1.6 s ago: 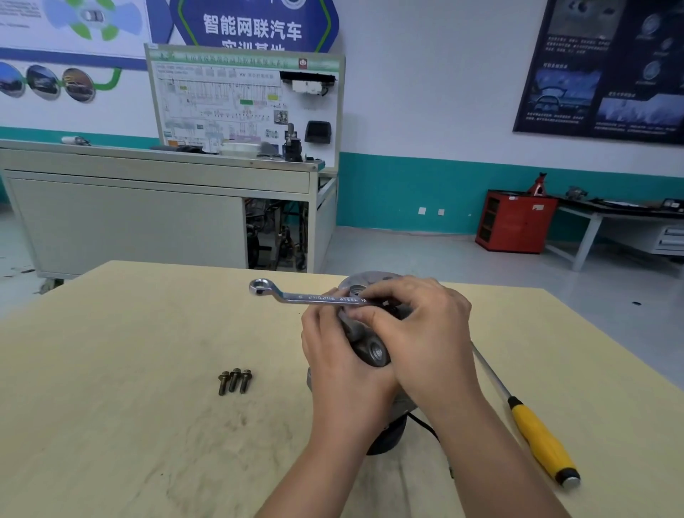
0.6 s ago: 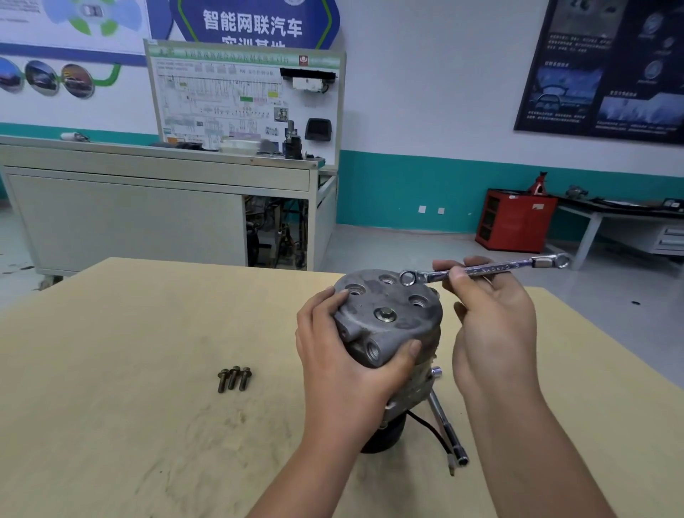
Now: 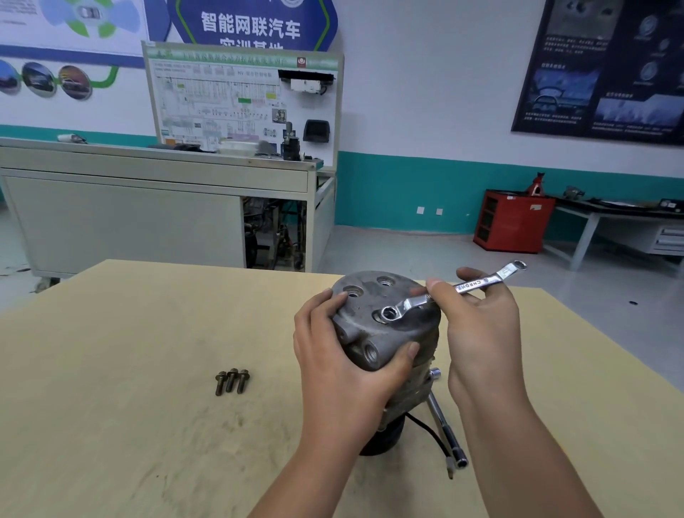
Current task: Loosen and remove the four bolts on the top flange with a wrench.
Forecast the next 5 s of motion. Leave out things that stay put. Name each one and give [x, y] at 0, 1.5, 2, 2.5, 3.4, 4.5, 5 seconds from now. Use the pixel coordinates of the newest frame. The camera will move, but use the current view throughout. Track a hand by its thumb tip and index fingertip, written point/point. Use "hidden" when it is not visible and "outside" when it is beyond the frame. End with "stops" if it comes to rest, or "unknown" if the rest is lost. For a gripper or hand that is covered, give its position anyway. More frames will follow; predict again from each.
chrome double-ended ring wrench: [457, 289] [314, 291] [397, 342] [464, 306] [338, 268] [472, 322] [415, 273]
left hand: [420, 352]/[361, 294] [399, 324]/[360, 281] unknown
right hand: [429, 275]/[456, 266] [286, 287]/[301, 290] [396, 330]/[375, 317] [484, 297]/[474, 282] [348, 280]/[338, 274] [458, 306]/[450, 294] [373, 274]/[383, 281]

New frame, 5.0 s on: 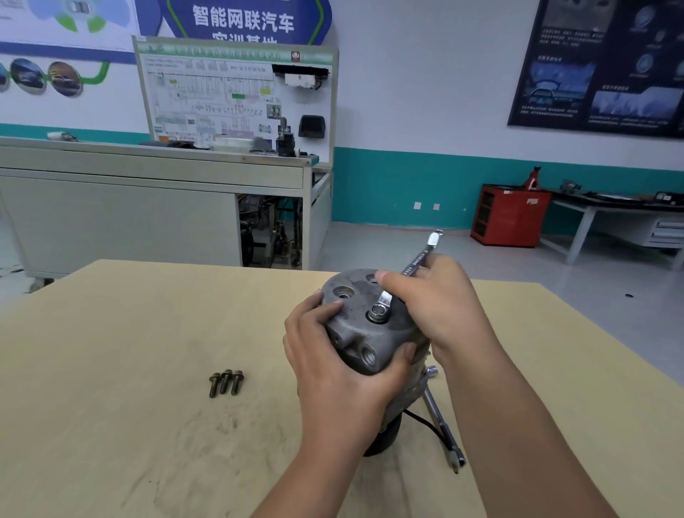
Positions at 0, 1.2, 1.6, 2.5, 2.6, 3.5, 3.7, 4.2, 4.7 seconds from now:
chrome double-ended ring wrench: [409, 271] [457, 305] [423, 275] [485, 256] [503, 265] [469, 317] [459, 335] [451, 294] [385, 265]
right hand: [367, 273]/[378, 279] [429, 291]/[434, 283] [399, 273]/[405, 270] [430, 267]/[403, 277] [432, 256]/[399, 264] [407, 290]/[387, 288] [399, 298]/[382, 293] [413, 284]/[442, 275] [359, 262]/[367, 265]

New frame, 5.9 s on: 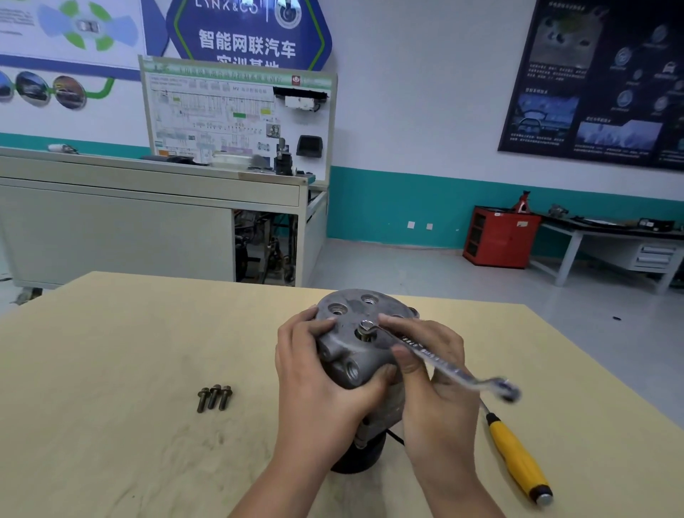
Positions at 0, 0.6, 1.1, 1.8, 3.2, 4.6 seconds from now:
chrome double-ended ring wrench: [430, 358] [373, 284] [308, 333] [407, 296] [420, 293] [423, 293]
left hand: [393, 371]/[342, 322] [389, 372]/[338, 322] [379, 355]/[356, 307] [393, 374]/[343, 325] [393, 372]/[342, 322] [358, 322]/[361, 313]
right hand: [387, 337]/[381, 313] [344, 287]/[352, 290] [329, 323]/[325, 310] [390, 290]/[372, 303] [410, 288]/[408, 281] [414, 282]/[400, 290]

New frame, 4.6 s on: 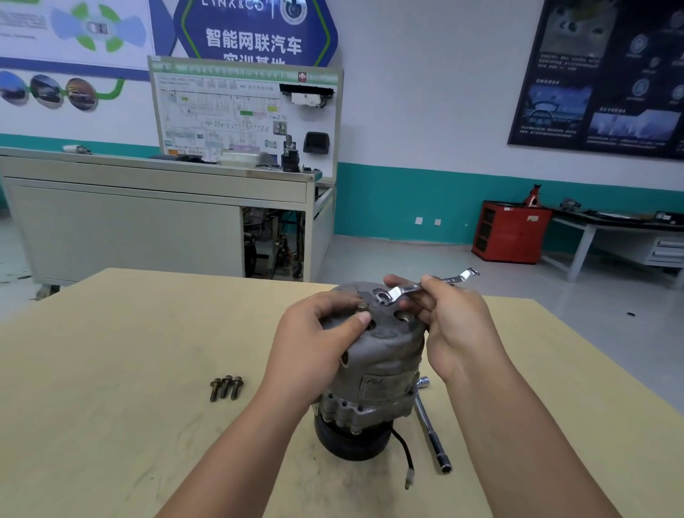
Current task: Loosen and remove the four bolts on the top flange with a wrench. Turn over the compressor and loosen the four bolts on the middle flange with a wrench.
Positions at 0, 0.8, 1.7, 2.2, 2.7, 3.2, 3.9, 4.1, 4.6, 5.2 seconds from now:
chrome double-ended ring wrench: [427, 285] [429, 290] [423, 293] [453, 391] [446, 419] hidden hidden hidden hidden hidden
gray metal compressor with black pulley: [367, 371] [367, 371] [367, 371] [357, 368] [354, 369] [355, 368] [357, 364] [358, 367] [360, 382] [353, 388]
short brass-colored hex bolt: [363, 317] [191, 394] [197, 391] stops
left hand: [364, 313]/[367, 305] [195, 380]/[197, 382] [294, 347]/[282, 301] [359, 373]/[334, 303] [347, 386]/[291, 288] [350, 437]/[320, 334] [340, 390]/[312, 320] [337, 391]/[315, 324] [341, 395]/[325, 324] [338, 383]/[325, 336]
right hand: [419, 275]/[404, 282] [422, 280]/[398, 289] [415, 281]/[399, 287] [446, 385]/[443, 404] [437, 400]/[454, 415] [368, 443]/[406, 333] [362, 419]/[403, 326] [366, 407]/[416, 336] [373, 397]/[424, 336] [367, 397]/[396, 338]

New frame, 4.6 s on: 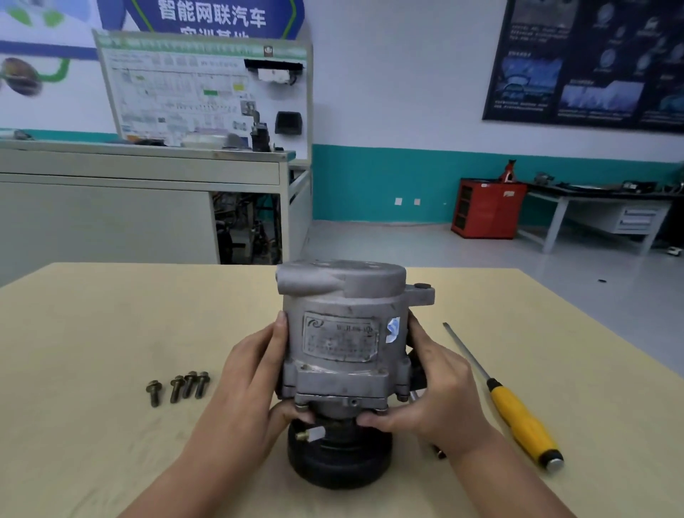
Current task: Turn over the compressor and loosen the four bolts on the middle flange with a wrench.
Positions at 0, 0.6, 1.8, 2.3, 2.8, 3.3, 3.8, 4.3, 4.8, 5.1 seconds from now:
chrome double-ended ring wrench: hidden hidden hidden hidden [450, 431] [439, 402] [431, 379] [437, 396] [449, 340] [467, 356]
gray metal compressor with black pulley: [342, 366] [334, 374] [333, 381] [340, 381] [360, 367] [324, 369] [318, 366] [325, 365] [327, 365] [321, 369]
left hand: [318, 385]/[295, 302] [313, 371]/[297, 316] [270, 362]/[263, 391] [264, 359]/[259, 396] [267, 321]/[244, 386] [251, 336]/[238, 376] [254, 343]/[254, 399] [251, 346]/[264, 410] [239, 347]/[269, 403] [252, 378]/[250, 356]
right hand: [357, 383]/[412, 309] [350, 383]/[381, 314] [389, 362]/[374, 368] [390, 349]/[386, 376] [416, 355]/[437, 390] [376, 318]/[385, 353] [413, 388]/[424, 404] [443, 394]/[446, 410] [423, 335]/[428, 338] [429, 336]/[443, 341]

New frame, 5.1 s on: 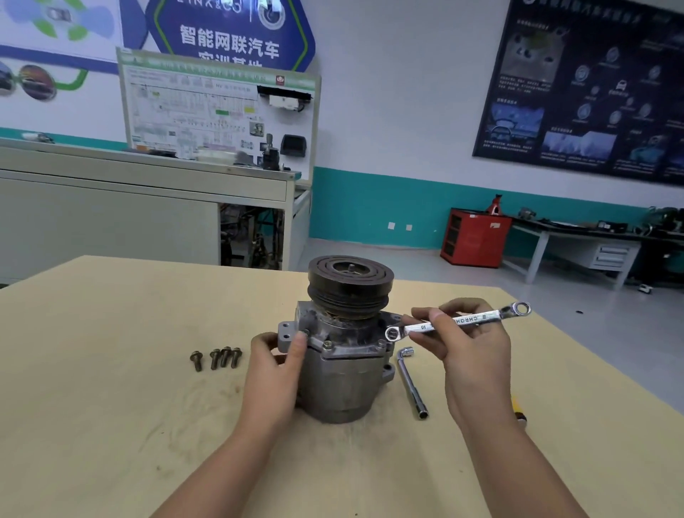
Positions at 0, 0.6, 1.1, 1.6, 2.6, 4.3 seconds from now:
chrome double-ended ring wrench: [457, 321] [452, 337] [441, 354] [436, 374] [432, 348] [409, 370]
left hand: [300, 334]/[286, 328] [315, 342]/[284, 305] [317, 344]/[286, 307] [316, 345]/[284, 308] [316, 341]/[288, 307] [347, 369]/[297, 314]
right hand: [430, 311]/[441, 312] [454, 324]/[462, 301] [436, 338]/[415, 329] [450, 358]/[410, 347] [463, 276]/[428, 305] [450, 368]/[407, 396]

